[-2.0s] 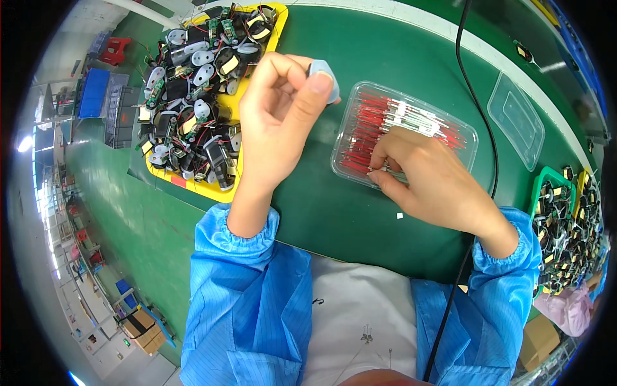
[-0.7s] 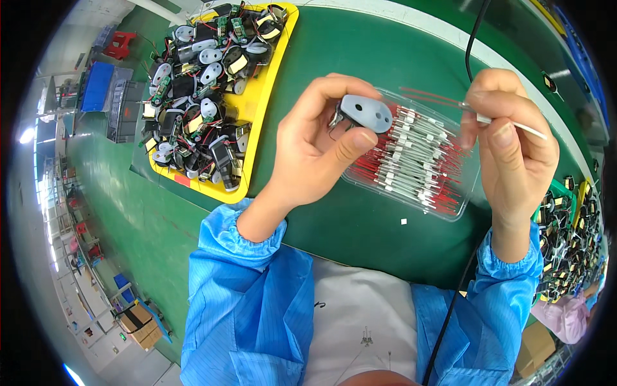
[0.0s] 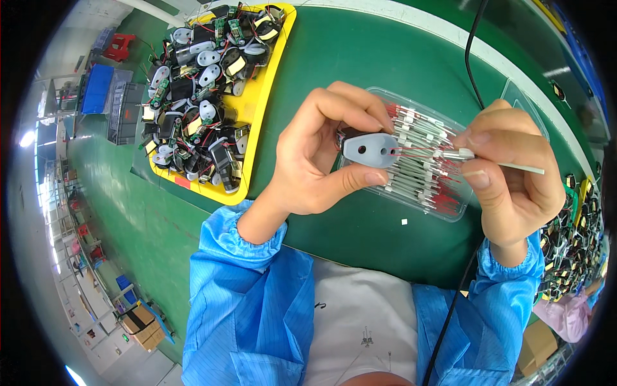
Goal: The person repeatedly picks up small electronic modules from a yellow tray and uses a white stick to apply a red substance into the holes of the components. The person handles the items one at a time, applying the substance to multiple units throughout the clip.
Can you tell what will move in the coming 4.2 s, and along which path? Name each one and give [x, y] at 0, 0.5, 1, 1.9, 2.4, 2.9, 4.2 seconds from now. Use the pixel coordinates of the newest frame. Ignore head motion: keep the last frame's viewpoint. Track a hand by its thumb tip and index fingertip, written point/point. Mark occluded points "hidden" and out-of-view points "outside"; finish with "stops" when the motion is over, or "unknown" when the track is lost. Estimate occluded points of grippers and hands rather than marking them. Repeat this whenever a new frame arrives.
white stick with red wires: [467, 155] [456, 171] [445, 184] [454, 171] [434, 179] [433, 179] [438, 171]
left hand: [390, 190]/[370, 123] [387, 189]/[372, 121] [385, 186]/[369, 119] [383, 192]/[374, 135] [383, 184]/[373, 129] [385, 186]/[376, 131] [378, 186]/[380, 129]
right hand: [466, 180]/[481, 140] [450, 193]/[475, 159] [436, 218]/[463, 186] [448, 197]/[470, 167] [426, 207]/[454, 182] [427, 204]/[453, 179] [438, 194]/[458, 160]

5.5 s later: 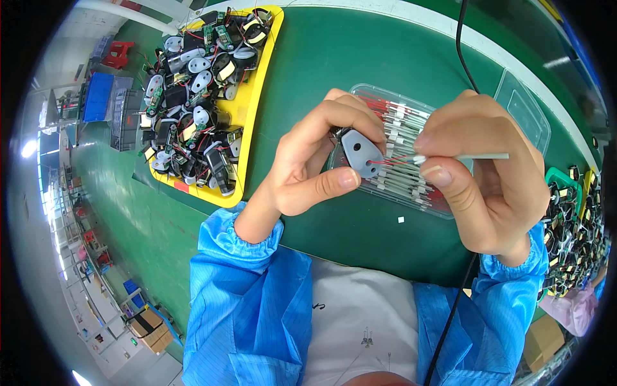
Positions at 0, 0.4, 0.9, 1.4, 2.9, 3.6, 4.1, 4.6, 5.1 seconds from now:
black electronic module with gray cap: [360, 152] [360, 152] [360, 152] [355, 146] [355, 136] [358, 136] [358, 160] [359, 161] [363, 149]
white stick with red wires: [420, 158] [418, 159] [415, 156] [412, 157] [394, 154] [385, 135] [383, 164] [383, 163] [385, 146]
left hand: [362, 184]/[377, 134] [363, 180]/[377, 134] [361, 180]/[375, 131] [369, 176]/[366, 123] [369, 163]/[365, 114] [373, 167]/[353, 116] [372, 193]/[364, 142] [379, 198]/[358, 137] [384, 176]/[357, 130]
right hand: [426, 171]/[436, 140] [430, 162]/[431, 141] [421, 167]/[426, 142] [412, 169]/[432, 139] [397, 160]/[409, 137] [401, 149]/[402, 125] [394, 172]/[395, 149] [385, 167]/[396, 149] [394, 153]/[400, 133]

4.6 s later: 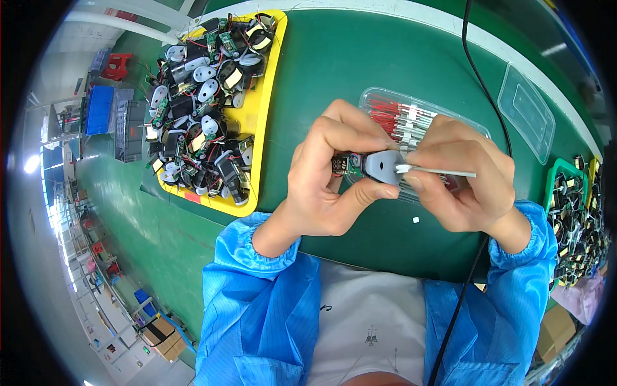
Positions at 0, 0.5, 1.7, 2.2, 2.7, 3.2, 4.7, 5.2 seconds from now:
black electronic module with gray cap: [378, 166] [380, 153] [381, 148] [444, 74] [508, 32] stops
white stick with red wires: [403, 168] [404, 151] [400, 144] [479, 70] hidden hidden hidden hidden
black electronic module with gray cap: hidden hidden hidden hidden hidden [270, 82] [344, 115] [350, 143]
white stick with red wires: hidden hidden hidden hidden hidden hidden [475, 105] [482, 135]
left hand: [400, 202]/[377, 142] [403, 179]/[376, 135] [401, 169]/[376, 136] [336, 112]/[309, 84] [242, 144]/[231, 133] [265, 83]/[261, 73] [343, 137]/[346, 86] [364, 183]/[346, 111]
right hand: [405, 171]/[416, 154] [413, 157]/[418, 138] [405, 148]/[406, 137] [465, 86]/[465, 55] [516, 26]/[515, 34] [520, 30]/[515, 24] [482, 120]/[472, 87] [496, 158]/[479, 108]

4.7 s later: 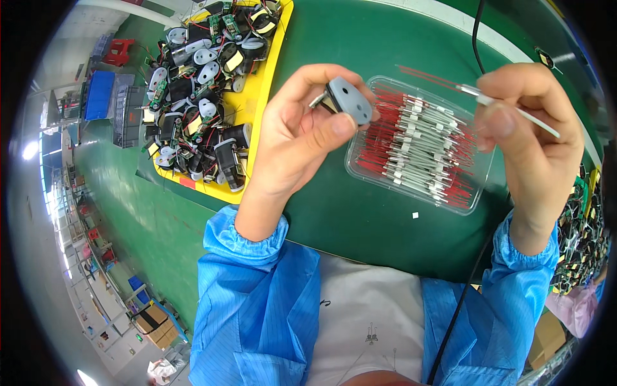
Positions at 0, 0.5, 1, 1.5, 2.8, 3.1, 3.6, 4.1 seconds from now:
black electronic module with gray cap: [347, 101] [358, 130] [359, 148] [360, 154] [346, 159] [367, 163] [379, 165] [376, 150]
white stick with red wires: [484, 97] [492, 127] [471, 141] [453, 168] [424, 194] [398, 170] [403, 171] [397, 151]
left hand: [346, 123]/[350, 72] [366, 171]/[350, 96] [371, 194]/[341, 119] [374, 207]/[344, 125] [367, 196]/[340, 131] [382, 201]/[364, 135] [387, 202]/[371, 137] [386, 186]/[364, 127]
right hand: [491, 113]/[482, 79] [507, 151]/[489, 100] [481, 166]/[474, 122] [448, 200]/[467, 154] [422, 212]/[443, 185] [411, 183]/[417, 156] [412, 181]/[419, 155] [402, 160]/[410, 139]

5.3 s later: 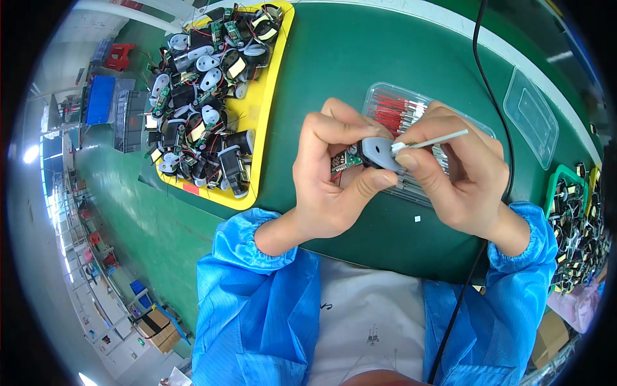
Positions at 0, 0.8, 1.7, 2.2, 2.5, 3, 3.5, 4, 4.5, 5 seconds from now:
black electronic module with gray cap: [379, 153] hidden [540, 60] stops
white stick with red wires: [398, 148] [560, 58] hidden hidden hidden hidden hidden hidden hidden hidden
black electronic module with gray cap: [208, 118] [208, 118] [255, 94] [244, 86] [218, 78] [380, 131] [378, 180] [374, 150] [364, 142] [368, 150]
white stick with red wires: hidden hidden hidden hidden hidden [436, 215] [441, 212] [489, 151] [457, 117] [460, 139]
left hand: [397, 183]/[368, 133] [224, 89]/[197, 93] [265, 93]/[247, 74] [244, 90]/[231, 67] [214, 91]/[176, 72] [356, 150]/[350, 74] [372, 213]/[371, 153] [378, 171]/[366, 120] [368, 162]/[366, 109] [381, 177]/[368, 118]

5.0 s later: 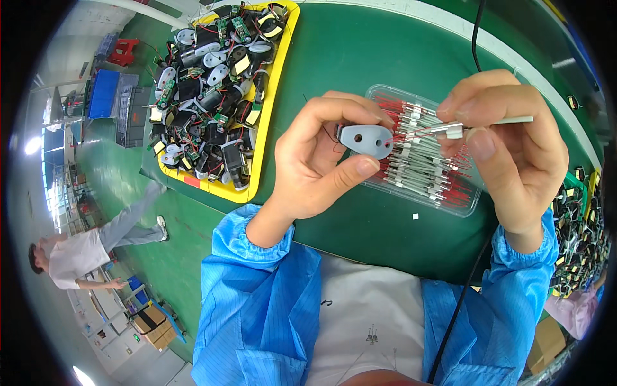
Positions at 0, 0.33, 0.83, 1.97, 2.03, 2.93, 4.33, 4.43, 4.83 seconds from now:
white stick with red wires: [454, 129] [442, 148] [435, 170] [416, 184] [415, 184] [401, 196] [414, 181] [415, 180] [425, 167]
right hand: [480, 135]/[469, 113] [467, 155]/[462, 133] [450, 175]/[456, 160] [431, 190]/[437, 192] [429, 191]/[435, 193] [408, 207]/[419, 209] [433, 188]/[436, 191] [436, 187]/[438, 186] [443, 179]/[446, 169]

